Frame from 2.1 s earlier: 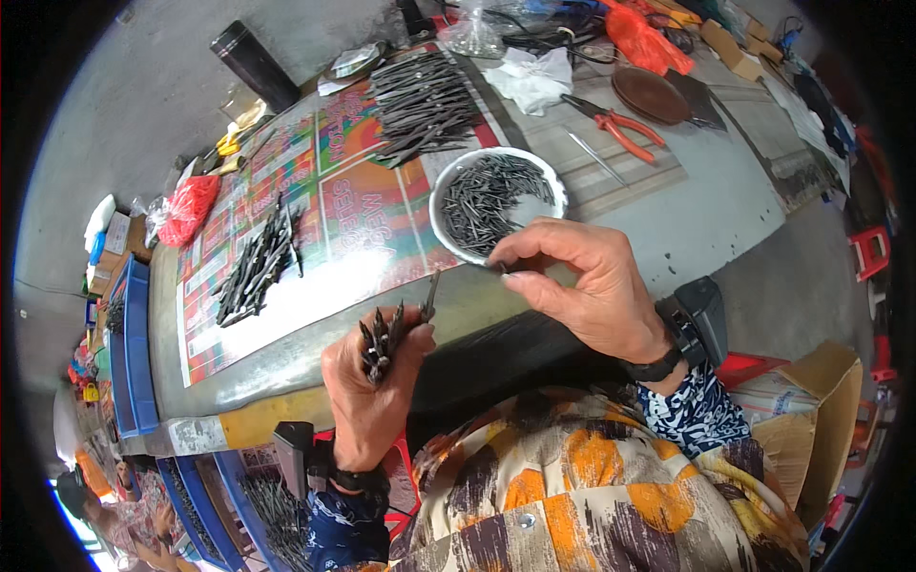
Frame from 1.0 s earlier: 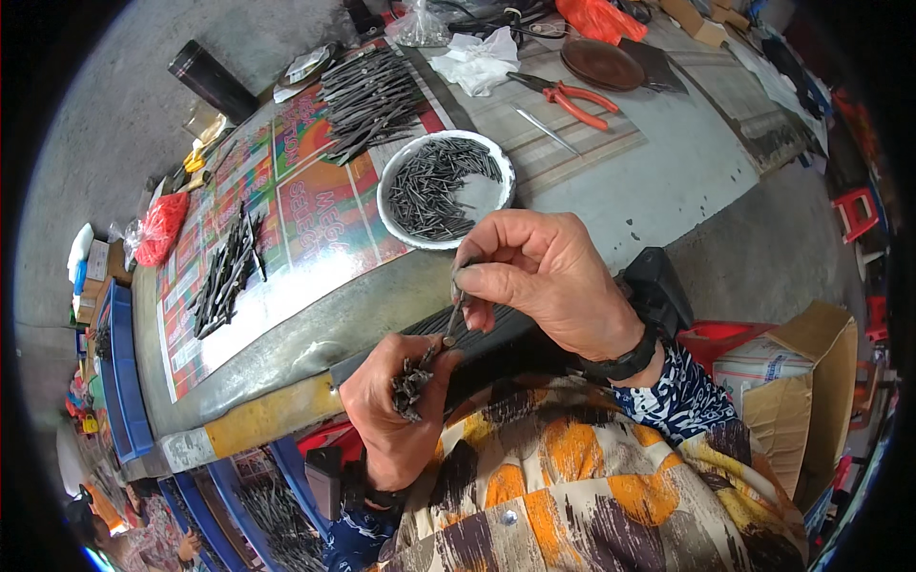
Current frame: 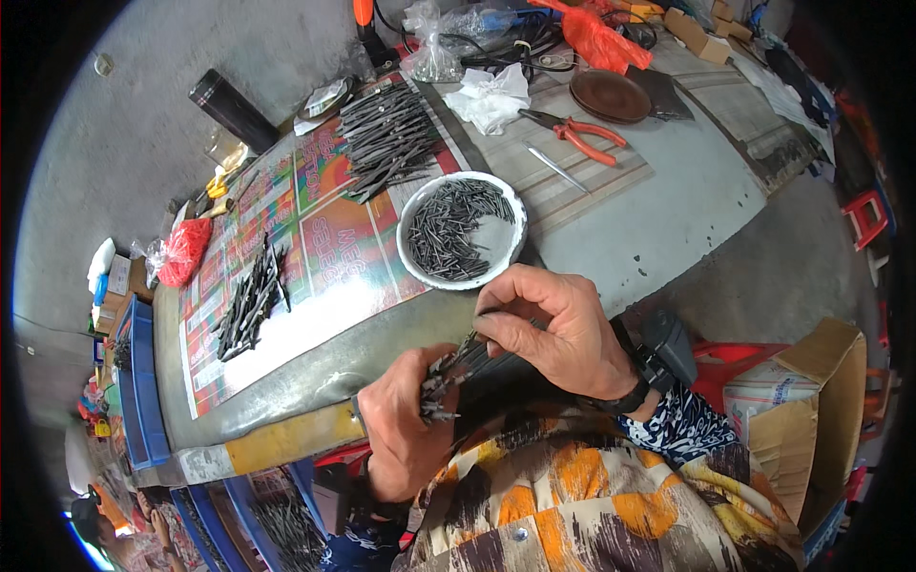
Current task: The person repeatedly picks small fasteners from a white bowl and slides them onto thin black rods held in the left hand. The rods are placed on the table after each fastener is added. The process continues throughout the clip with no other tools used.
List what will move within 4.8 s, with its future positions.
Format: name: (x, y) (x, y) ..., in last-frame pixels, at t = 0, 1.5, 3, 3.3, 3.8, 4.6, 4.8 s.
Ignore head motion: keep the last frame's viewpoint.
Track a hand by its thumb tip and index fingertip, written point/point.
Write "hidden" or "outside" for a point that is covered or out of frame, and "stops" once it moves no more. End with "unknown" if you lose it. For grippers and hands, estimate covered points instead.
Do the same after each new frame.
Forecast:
bundle of thin black rods: (441, 383) (408, 155) (400, 187) stops
left hand: (452, 365)/(444, 358) (436, 173)/(400, 144) (380, 213)/(397, 190) (385, 208)/(388, 194) (331, 289)/(328, 282) (290, 277)/(276, 289) (291, 273)/(274, 285)
right hand: (484, 321)/(482, 314) (529, 288)/(533, 278) (515, 296)/(519, 269) (518, 276)/(518, 254) (504, 246)/(509, 248) (518, 246)/(522, 238) (515, 252)/(519, 243)

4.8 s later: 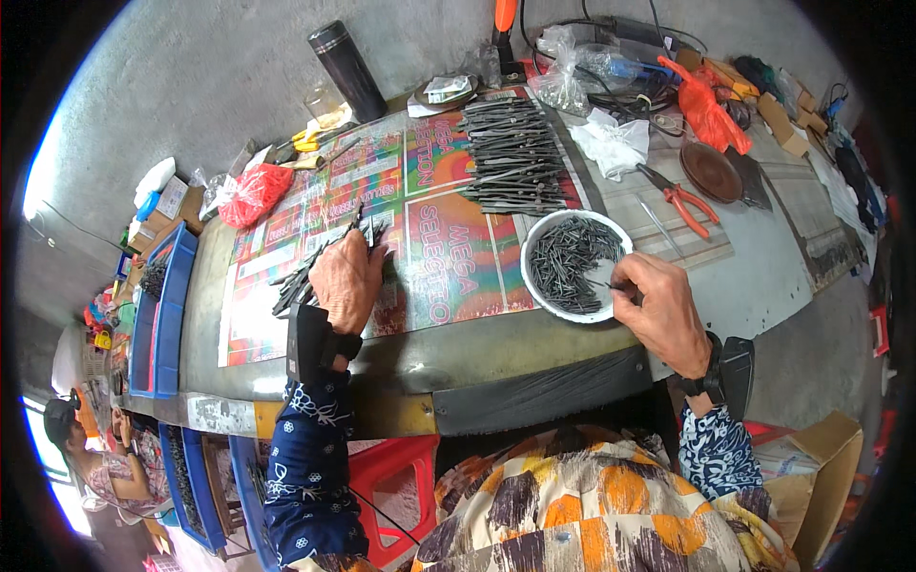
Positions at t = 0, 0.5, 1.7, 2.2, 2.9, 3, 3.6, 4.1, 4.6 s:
bundle of thin black rods: hidden (419, 265) (572, 380) (569, 379) (511, 375) (440, 355) (392, 310) (363, 283) (377, 280)
small dark metal fastener: (607, 285) (608, 291) (609, 342) (595, 350) hidden hidden hidden hidden hidden
left hand: (380, 250)/(359, 256) (416, 284)/(411, 281) (574, 396)/(556, 394) (569, 392)/(555, 390) (516, 376)/(515, 366) (446, 349)/(449, 346) (343, 276)/(337, 269) (369, 287)/(360, 279) (385, 282)/(373, 285)
right hand: (618, 291)/(625, 284) (610, 304)/(613, 291) (617, 337)/(605, 333) (602, 345)/(595, 341) (586, 360)/(588, 346) (594, 351)/(595, 338) (591, 340)/(591, 336) (620, 283)/(617, 276) (604, 282)/(606, 282)

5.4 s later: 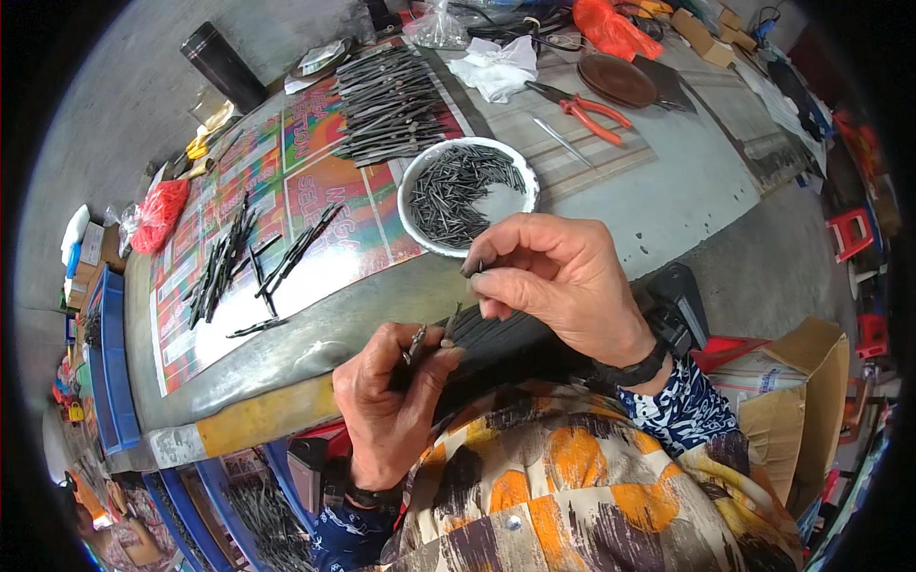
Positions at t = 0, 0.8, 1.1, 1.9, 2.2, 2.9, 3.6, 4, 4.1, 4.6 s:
bundle of thin black rods: (414, 353) (436, 357) (447, 351) (336, 350) (255, 333) (272, 337) (330, 343) (403, 356) (404, 361) (420, 371)
thin black rod: (258, 327) (258, 327) (258, 327) (258, 327) (267, 325) (283, 317) (348, 316) (434, 331) (440, 333) (457, 342)
small dark metal fastener: (475, 269) (478, 284) (469, 300) hidden hidden hidden hidden hidden hidden hidden
small dark metal fastener: hidden hidden hidden hidden hidden hidden (499, 204) (476, 278) (470, 283) (467, 299)
left hand: (448, 349)/(431, 344) (455, 353)/(446, 351) (462, 347)/(447, 339) (339, 347)/(327, 340) (255, 339)/(250, 321) (277, 340)/(268, 333) (349, 339)/(339, 329) (427, 352)/(421, 341) (432, 353)/(426, 344) (447, 362)/(441, 353)
right hand: (480, 279)/(469, 265) (478, 280)/(471, 277) (474, 292)/(471, 288) (498, 279)/(497, 273) (511, 242)/(516, 235) (495, 207)/(497, 208) (517, 208)/(512, 195) (481, 293)/(462, 261) (477, 296)/(461, 269) (474, 294)/(463, 288)

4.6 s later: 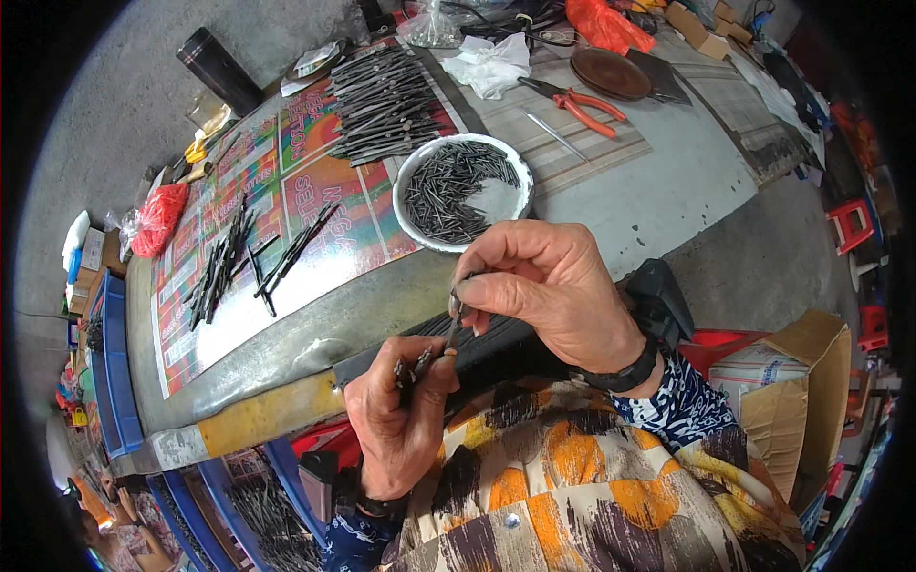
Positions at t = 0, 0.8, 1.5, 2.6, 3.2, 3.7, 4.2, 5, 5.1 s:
bundle of thin black rods: (417, 366) (436, 360) (283, 284) (290, 288) (393, 332) (406, 340) (415, 363) (436, 368) (435, 364)
small dark metal fastener: hidden hidden hidden hidden (467, 278) (454, 333) (465, 295) (463, 311) (463, 309)
left hand: (443, 356)/(437, 348) (450, 354)/(443, 342) (297, 286)/(286, 289) (309, 278)/(305, 275) (421, 320)/(415, 307) (433, 324)/(434, 322) (449, 343)/(445, 341) (443, 359)/(439, 338) (445, 358)/(441, 337)
right hand: (466, 287)/(456, 282) (472, 292)/(470, 288) (491, 259)/(499, 247) (499, 214)/(492, 204) (481, 288)/(473, 270) (468, 334)/(459, 318) (475, 285)/(465, 281) (468, 303)/(471, 291) (472, 297)/(472, 288)

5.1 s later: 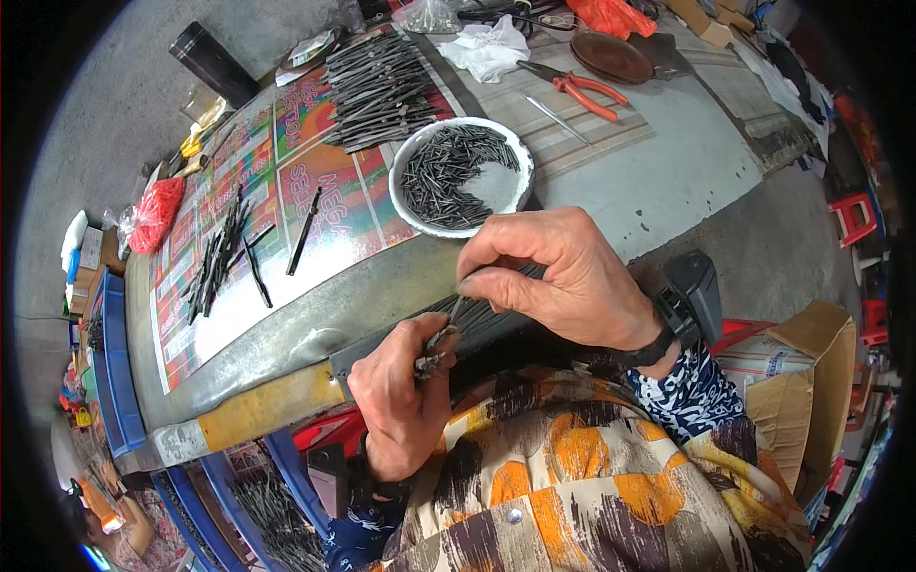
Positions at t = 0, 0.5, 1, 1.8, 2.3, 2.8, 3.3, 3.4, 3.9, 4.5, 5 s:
bundle of thin black rods: (434, 353) (447, 343) (317, 324) (287, 301) (301, 218) (305, 260) (394, 336) (389, 340) (407, 369) (415, 368) (423, 362)
thin black rod: (305, 230) (305, 230) (305, 230) (305, 230) (310, 206) (341, 235) (434, 288) (431, 294) (452, 320) stops
small dark metal fastener: hidden hidden hidden (484, 189) (488, 189) (486, 196) (451, 314) (448, 317) (465, 269) stops
left hand: (443, 347)/(439, 325) (445, 342)/(444, 322) (338, 307)/(352, 314) (311, 290)/(303, 288) (303, 228)/(286, 221) (336, 256)/(332, 254) (427, 314)/(423, 308) (426, 320)/(423, 314) (446, 345)/(436, 339) stops
right hand: (470, 284)/(470, 274) (470, 289)/(479, 279) (502, 212)/(504, 201) (503, 186)/(506, 187) (508, 191)/(501, 181) (503, 203)/(497, 190) (468, 322)/(461, 302) (462, 328)/(455, 305) (474, 256)/(463, 254) stops

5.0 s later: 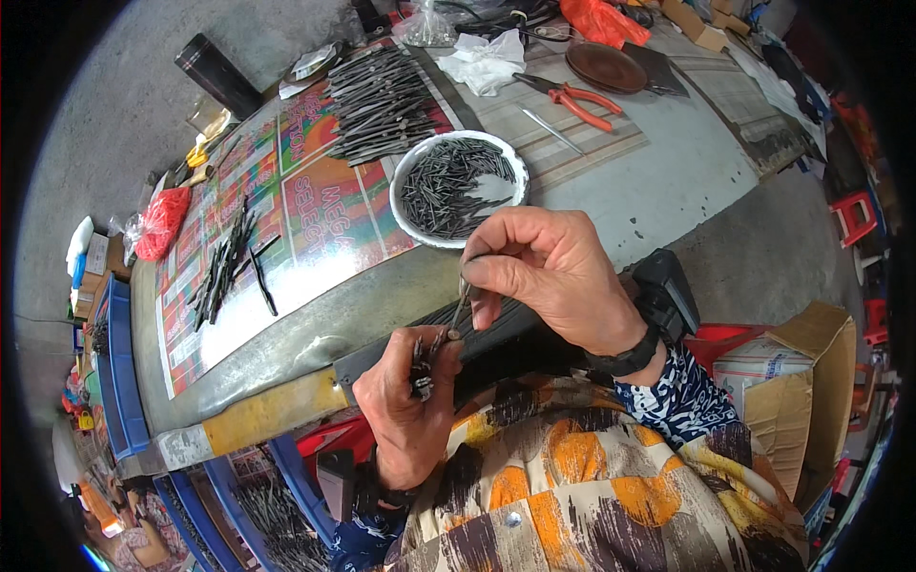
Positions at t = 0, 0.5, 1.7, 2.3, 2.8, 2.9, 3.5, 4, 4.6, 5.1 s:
bundle of thin black rods: (424, 368) (436, 367) (236, 285) (243, 269) (259, 280) (267, 286) (382, 324) (406, 358) (415, 369) (423, 367)
thin black rod: (263, 282) (263, 282) (263, 282) (274, 275) (285, 268) (299, 286) (422, 291) (453, 326) stops
small dark metal fastener: hidden hidden hidden (481, 202) (489, 198) (491, 202) (460, 276) (462, 280) (456, 290) (462, 293)
left hand: (445, 345)/(438, 343) (443, 341)/(438, 336) (257, 284)/(241, 295) (257, 269)/(235, 272) (283, 273)/(280, 275) (302, 278)/(299, 279) (436, 313)/(425, 311) (460, 347)/(429, 355) (463, 348)/(433, 350) (462, 350)/(432, 345)
right hand: (466, 267)/(464, 268) (470, 271)/(472, 275) (513, 204)/(510, 199) (492, 202)/(501, 203) (500, 203)/(501, 189) (503, 209)/(504, 194) (471, 297)/(459, 256) (468, 275)/(461, 268) (459, 286)/(457, 282) (467, 288)/(464, 280)

